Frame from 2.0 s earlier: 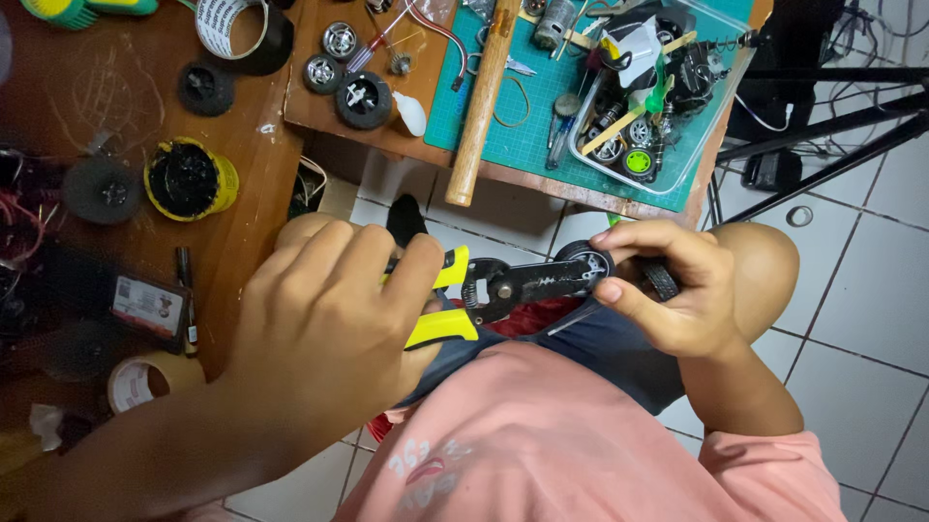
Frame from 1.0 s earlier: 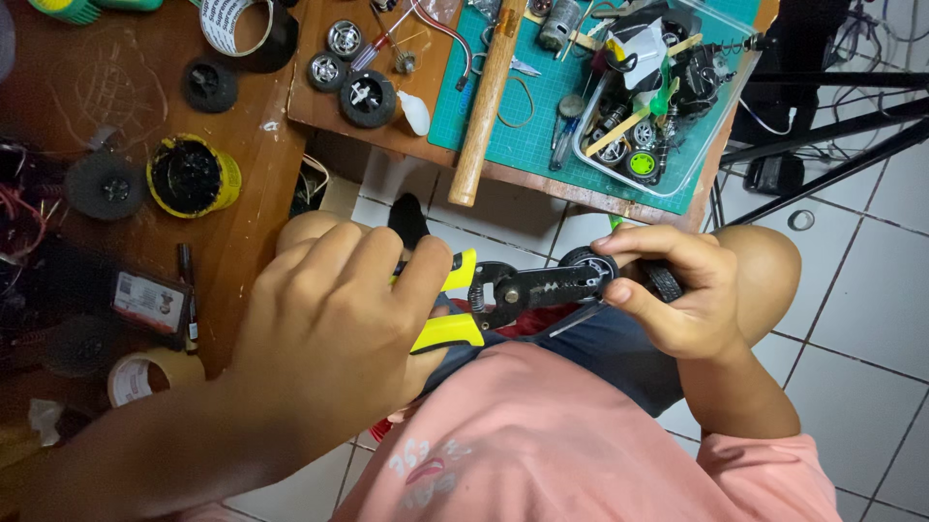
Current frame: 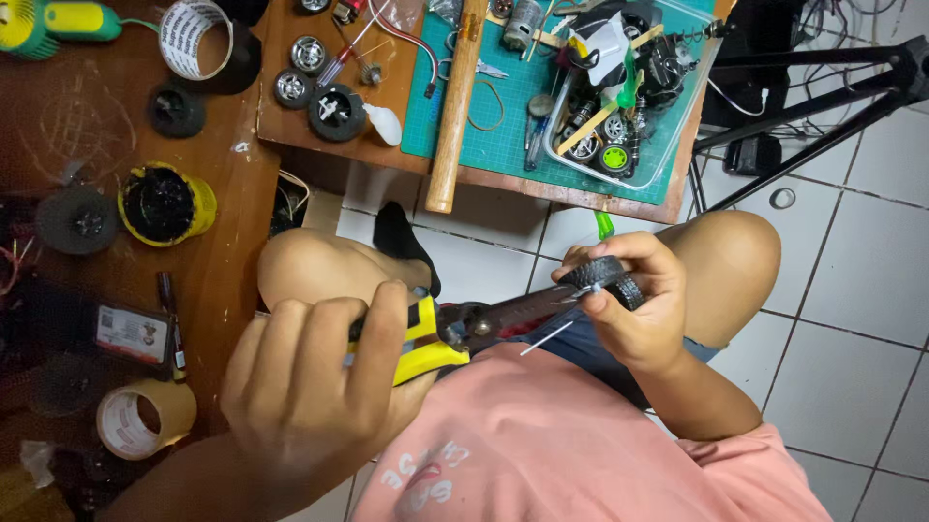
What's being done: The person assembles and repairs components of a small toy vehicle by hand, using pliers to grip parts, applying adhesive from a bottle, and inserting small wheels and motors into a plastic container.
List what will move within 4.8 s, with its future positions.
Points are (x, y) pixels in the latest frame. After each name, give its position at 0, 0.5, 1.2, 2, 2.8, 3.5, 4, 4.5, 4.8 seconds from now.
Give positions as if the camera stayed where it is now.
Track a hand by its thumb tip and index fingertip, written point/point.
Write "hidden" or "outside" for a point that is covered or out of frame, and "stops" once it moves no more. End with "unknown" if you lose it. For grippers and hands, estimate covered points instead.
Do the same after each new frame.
yellow-handled wire stripper pliers: (472, 329) (457, 202) (508, 126) stops
small white glue bottle: (385, 125) (385, 125) (385, 125) (395, 165) (558, 315) (565, 314) (574, 313) stops
toy wheel with grey spoked rim: (591, 274) (626, 232) (609, 231) (576, 284) (587, 289) (572, 288) stops
toy axle assembly with black tire and metal rod: (626, 291) (656, 264) (645, 263) (623, 296) (642, 305) (629, 305) stops
left hand: (459, 336)/(390, 281) (472, 263)/(398, 203) (478, 182)/(462, 155) (413, 187)/(400, 166) (509, 342)/(521, 309) (516, 340)/(522, 313) (526, 337)/(523, 314) stops
right hand: (590, 301)/(600, 256) (626, 256)/(636, 226) (611, 252)/(615, 223) (579, 300)/(588, 275) (591, 318)/(609, 283) (580, 316)/(593, 285) (578, 317)/(590, 283) stops

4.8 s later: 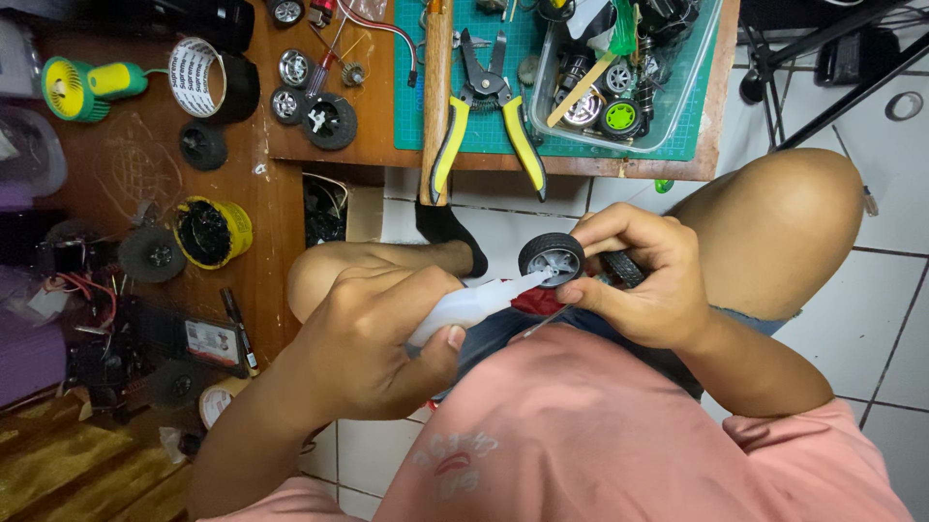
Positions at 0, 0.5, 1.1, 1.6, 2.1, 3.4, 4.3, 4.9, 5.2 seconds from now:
yellow-handled wire stripper pliers: (486, 88) (486, 88) (486, 88) (486, 88) (486, 88) (463, 315) (475, 290) stops
small white glue bottle: (464, 307) (462, 304) (353, 140) (386, 122) (360, 113) stops
toy wheel with grey spoked rim: (552, 260) (551, 258) (573, 229) (581, 222) (560, 230) (574, 247) (567, 250) stops
toy axle assembly with black tire and metal rod: (621, 267) (623, 267) (646, 250) (652, 247) (632, 251) (642, 256) (636, 258) stops
left hand: (460, 331)/(454, 310) (462, 326)/(454, 308) (372, 152)/(361, 143) (401, 134)/(383, 124) (544, 199)/(440, 124) (395, 328)/(345, 288) (396, 333)/(363, 278) (387, 332)/(366, 282) (401, 343)/(370, 282)
right hand: (563, 292)/(571, 250) (561, 288)/(571, 248) (580, 256)/(593, 212) (590, 248)/(595, 210) (571, 254)/(578, 213) (585, 271)/(592, 223) (574, 273)/(578, 229) (573, 274)/(578, 236) (574, 274)/(580, 237)

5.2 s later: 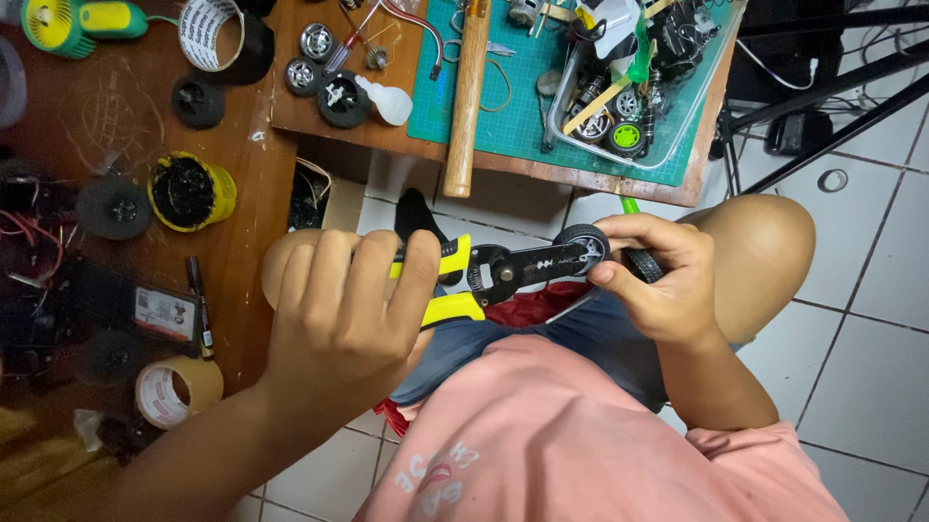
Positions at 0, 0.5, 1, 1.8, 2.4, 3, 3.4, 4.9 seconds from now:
yellow-handled wire stripper pliers: (496, 273) (496, 272) (499, 274) (471, 268) (480, 281) (482, 323) (477, 302) (467, 286)
toy wheel with grey spoked rim: (581, 249) (579, 247) (587, 249) (589, 254) (597, 262) (609, 308) (602, 288) (597, 270)
toy axle assembly with black tire and metal rod: (642, 264) (640, 262) (649, 267) (656, 272) (670, 279) (706, 327) (702, 310) (696, 287)
left hand: (422, 309)/(420, 234) (425, 312)/(422, 234) (440, 311)/(426, 237) (420, 297)/(414, 228) (445, 311)/(404, 238) (407, 304)/(395, 274) (421, 310)/(394, 256) (401, 289)/(383, 245)
right hand: (587, 269)/(592, 238) (591, 262)/(593, 232) (597, 268)/(596, 238) (606, 275)/(608, 239) (611, 281)/(605, 235) (627, 342)/(621, 273) (619, 328)/(617, 265) (618, 300)/(615, 245)

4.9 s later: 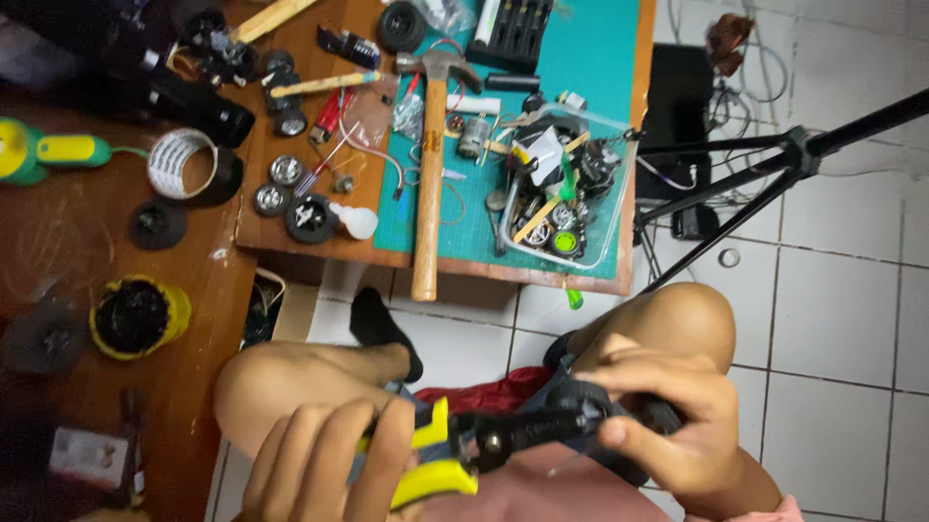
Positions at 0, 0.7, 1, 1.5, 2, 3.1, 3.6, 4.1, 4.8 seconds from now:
yellow-handled wire stripper pliers: (485, 439) (486, 443) (485, 451) (475, 453) (476, 453) (403, 335) (466, 228) (490, 188) (490, 188)
toy wheel with grey spoked rim: (579, 405) (578, 404) (574, 414) (573, 413) (568, 407) (618, 489) (585, 323) (592, 260) (517, 268)
toy axle assembly with black tire and metal rod: (658, 413) (654, 414) (651, 431) (645, 429) (639, 422) (693, 472) (638, 339) (612, 303) (598, 294)
left hand: (411, 441)/(396, 403) (422, 442)/(397, 399) (433, 444)/(394, 401) (459, 446)/(388, 398) (445, 446)/(391, 406) (426, 376)/(350, 294) (437, 230)/(410, 217) (438, 211)/(430, 172) (515, 296)/(514, 250)
right hand: (601, 431)/(589, 381) (592, 422)/(581, 378) (582, 428)/(584, 382) (579, 425)/(586, 382) (574, 417)/(584, 385) (640, 499)/(621, 449) (597, 344)/(596, 312) (599, 265)/(585, 257) (560, 306)/(544, 293)

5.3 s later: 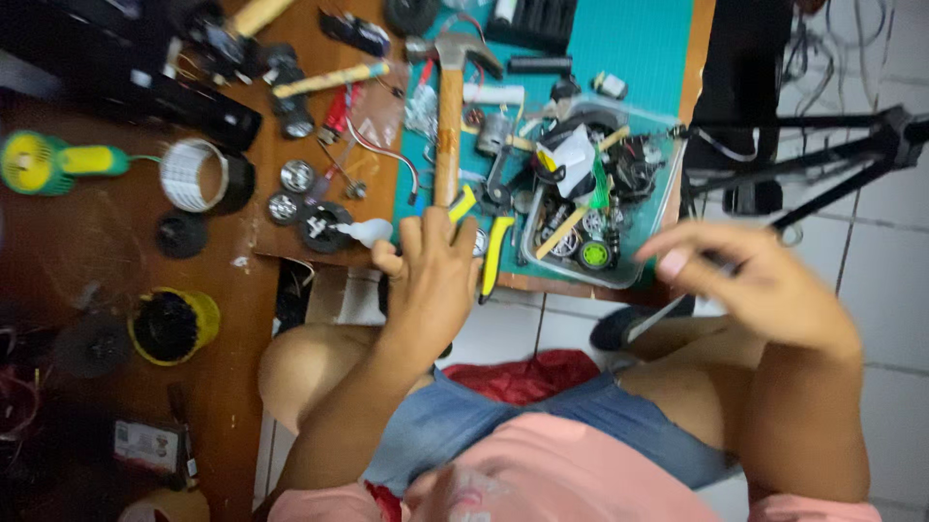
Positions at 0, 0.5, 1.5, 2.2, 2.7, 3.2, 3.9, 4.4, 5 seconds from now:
toy wheel with grey spoked rim: (478, 244) hidden hidden hidden hidden (450, 248) stops
toy axle assembly with black tire and metal rod: (718, 264) (770, 216) (727, 222) (783, 188) (731, 183) (724, 206) (722, 222) (731, 210) (667, 271)
small silver motor with gear: (608, 84) (608, 84) (608, 84) (608, 84) (608, 84) (608, 84) (608, 84) (593, 92) (643, 313)
white, black and yellow toy body shell: (569, 160) (569, 160) (564, 149) (544, 148) (562, 162) (577, 199) (552, 201) stops
black toy gearbox with wires: (636, 164) (636, 164) (636, 164) (621, 177) (662, 151) (644, 189) (595, 195) stops
left hand: (474, 265)/(471, 233) (538, 266)/(517, 244) (553, 216)/(537, 221) (549, 203)/(545, 191) (562, 223)/(551, 226) (586, 259)/(563, 257) (531, 94)/(551, 84) (543, 95)/(566, 76) (578, 288)/(593, 247)
right hand: (666, 265)/(644, 258) (729, 186)/(708, 186) (671, 212)/(692, 193) (606, 206)/(633, 157) (675, 175)/(693, 140) (660, 207)/(673, 182) (669, 210)/(676, 185) (684, 188)/(687, 168) (611, 279)/(608, 237)

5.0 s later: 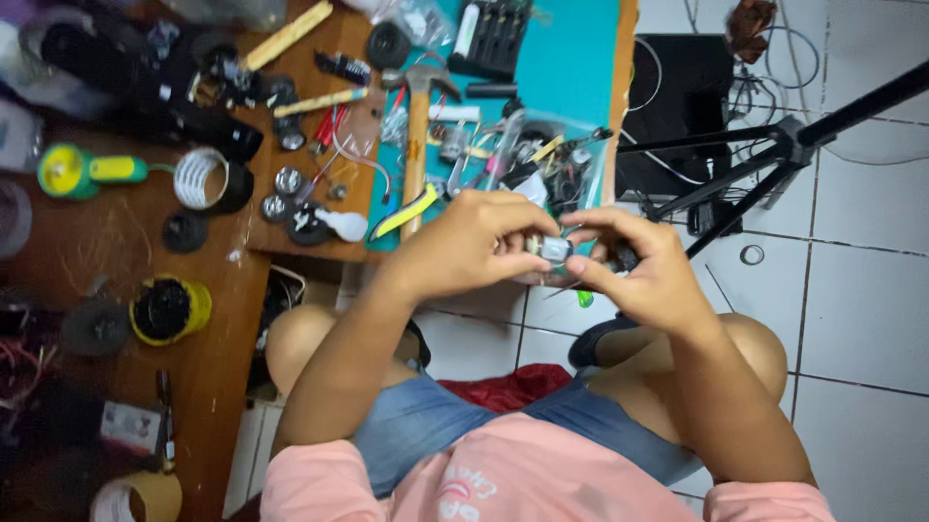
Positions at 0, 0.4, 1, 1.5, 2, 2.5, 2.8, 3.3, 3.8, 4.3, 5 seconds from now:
toy axle assembly with black tire and metal rod: (624, 257) (607, 273) (606, 276) (608, 279) (605, 279) (600, 278) (599, 277) (605, 277) (597, 268) (606, 265) (606, 266)
small silver motor with gear: (550, 249) (512, 234) (506, 220) (507, 225) (512, 219) (509, 210) (511, 211) (517, 215) (491, 177) (571, 254) (574, 262)
left hand: (542, 270)/(553, 232) (524, 270)/(531, 238) (519, 267)/(520, 245) (520, 267)/(521, 245) (523, 282)/(524, 255) (516, 253)/(518, 237) (517, 262)/(525, 236) (534, 281)/(533, 242) (511, 243)/(514, 226) (559, 294)/(567, 284) (554, 295)/(568, 284)
right hand: (575, 265)/(572, 228) (558, 278)/(562, 253) (557, 274)/(560, 250) (559, 275)/(563, 252) (556, 274)/(562, 249) (553, 272)/(565, 245) (551, 271)/(564, 244) (554, 273)/(565, 246) (621, 242)/(573, 221) (622, 229)/(572, 221) (622, 228)/(570, 235)

